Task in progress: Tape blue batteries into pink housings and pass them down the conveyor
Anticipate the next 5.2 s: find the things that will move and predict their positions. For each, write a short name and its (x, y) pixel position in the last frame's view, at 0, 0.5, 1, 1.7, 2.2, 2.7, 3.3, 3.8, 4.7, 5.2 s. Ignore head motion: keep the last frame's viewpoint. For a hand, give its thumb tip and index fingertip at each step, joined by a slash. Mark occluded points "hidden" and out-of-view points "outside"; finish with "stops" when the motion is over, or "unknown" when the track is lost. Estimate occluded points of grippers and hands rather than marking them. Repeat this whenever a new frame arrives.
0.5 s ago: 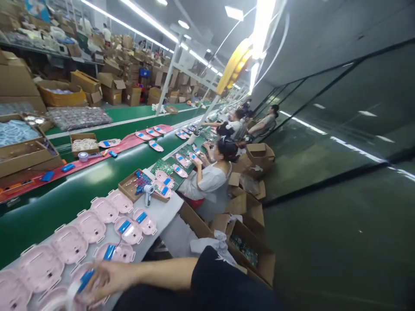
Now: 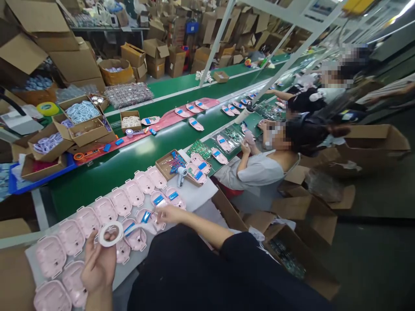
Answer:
white tape roll: (111, 233) (121, 221) (124, 217) (124, 221) (120, 241) (115, 257) (138, 261) (121, 250) outside outside
blue battery: hidden hidden hidden hidden (161, 183) (144, 215) (148, 232) (137, 237) (110, 248) hidden
left hand: (98, 244)/(94, 233) (110, 229)/(107, 218) (115, 223)/(112, 214) (114, 228)/(111, 219) (106, 244)/(110, 231) (114, 255)/(113, 238) (146, 255)/(145, 236) (106, 253)/(110, 243) outside outside
right hand: (159, 219)/(154, 215) (183, 175)/(181, 168) (183, 176)/(180, 167) (171, 171)/(171, 171) (169, 179)/(163, 179) (150, 224)/(151, 226) (147, 244)/(139, 225) (132, 249)/(128, 230) (111, 252)/(108, 247) (84, 288)/(86, 278)

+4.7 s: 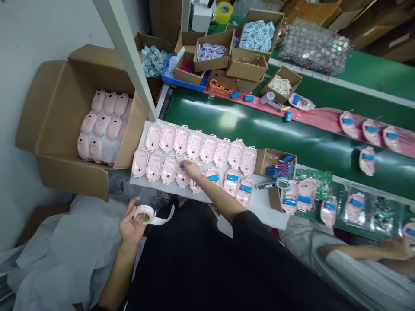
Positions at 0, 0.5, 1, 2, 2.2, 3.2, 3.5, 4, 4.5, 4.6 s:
white tape roll: (144, 214) (147, 198) (218, 175) (268, 189) (282, 197) (234, 199) (182, 200) (134, 183) (144, 170) (146, 169)
blue battery: hidden hidden hidden (350, 163) (367, 208) (273, 200) (212, 160) (163, 162) (166, 159) (166, 160)
left hand: (136, 207)/(137, 199) (136, 193)/(142, 183) (213, 181)/(206, 159) (267, 186)/(260, 170) (283, 200)/(274, 179) (236, 196)/(222, 177) (179, 192)/(174, 183) (132, 176)/(132, 169) (138, 162)/(143, 156) (140, 160)/(145, 154)
right hand: (183, 169)/(182, 163) (173, 175)/(172, 169) (220, 209)/(215, 206) (366, 167)/(341, 160) (361, 189)/(328, 187) (247, 198)/(247, 186) (205, 161)/(205, 156) (171, 166)/(166, 162) (160, 165)/(162, 157) (160, 165)/(161, 159)

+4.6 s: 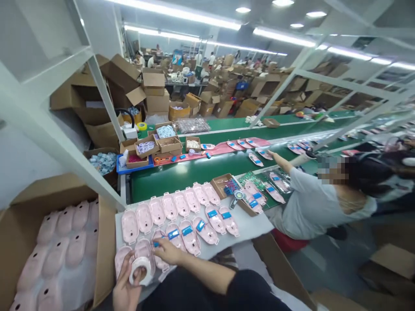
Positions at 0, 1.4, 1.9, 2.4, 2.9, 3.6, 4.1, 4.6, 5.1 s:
white tape roll: (141, 271) hidden hidden (199, 227) (211, 220) (208, 221) (172, 256) (167, 257) (189, 214)
blue battery: hidden hidden (239, 177) (224, 188) (218, 212) (213, 216) (181, 199) (177, 202) (181, 200)
right hand: (151, 255)/(149, 248) (235, 178)/(231, 179) (246, 170)/(240, 171) (231, 187)/(228, 182) (224, 215)/(216, 201) (217, 219)/(211, 208) (182, 201)/(180, 196) (180, 202)/(177, 201) (212, 235)/(218, 244)

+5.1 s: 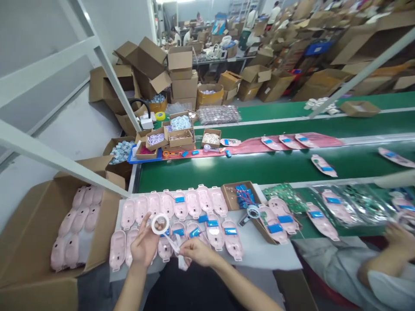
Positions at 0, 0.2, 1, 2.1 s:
white tape roll: (160, 224) (175, 223) (206, 254) (189, 253)
blue battery: hidden hidden (242, 189) (201, 248)
left hand: (149, 226)/(152, 213) (169, 224)/(167, 212) (201, 247)/(189, 234) (182, 244)/(183, 228)
right hand: (179, 254)/(186, 266) (207, 232)/(204, 233) (246, 185)/(246, 184) (201, 263)/(197, 239)

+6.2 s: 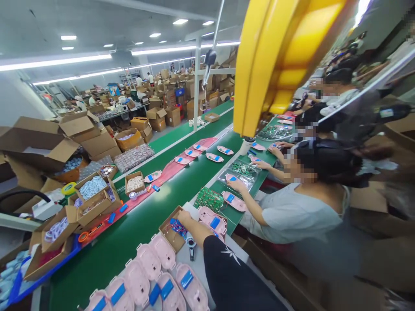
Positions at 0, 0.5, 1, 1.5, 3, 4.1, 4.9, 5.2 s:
white tape roll: hidden hidden outside outside outside hidden (153, 294) (149, 299)
blue battery: hidden (183, 225) (171, 231) (174, 232) outside (151, 300) (199, 297) outside

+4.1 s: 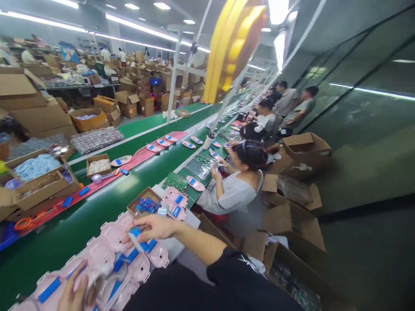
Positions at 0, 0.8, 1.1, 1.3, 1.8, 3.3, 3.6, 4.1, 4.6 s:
white tape roll: hidden (129, 244) (126, 245) (128, 247) (127, 241) (112, 262) (113, 260) (70, 287) (123, 246)
blue battery: (134, 233) (173, 225) (172, 234) (156, 253) (171, 208) (135, 248) (139, 243) (153, 228) (150, 241)
right hand: (141, 236)/(127, 230) (176, 216)/(159, 219) (175, 227)/(157, 227) (158, 244)/(143, 236) (172, 202)/(166, 197) (135, 240)/(132, 235) (141, 233)/(137, 231) (153, 228)/(153, 218) (154, 247)/(152, 230)

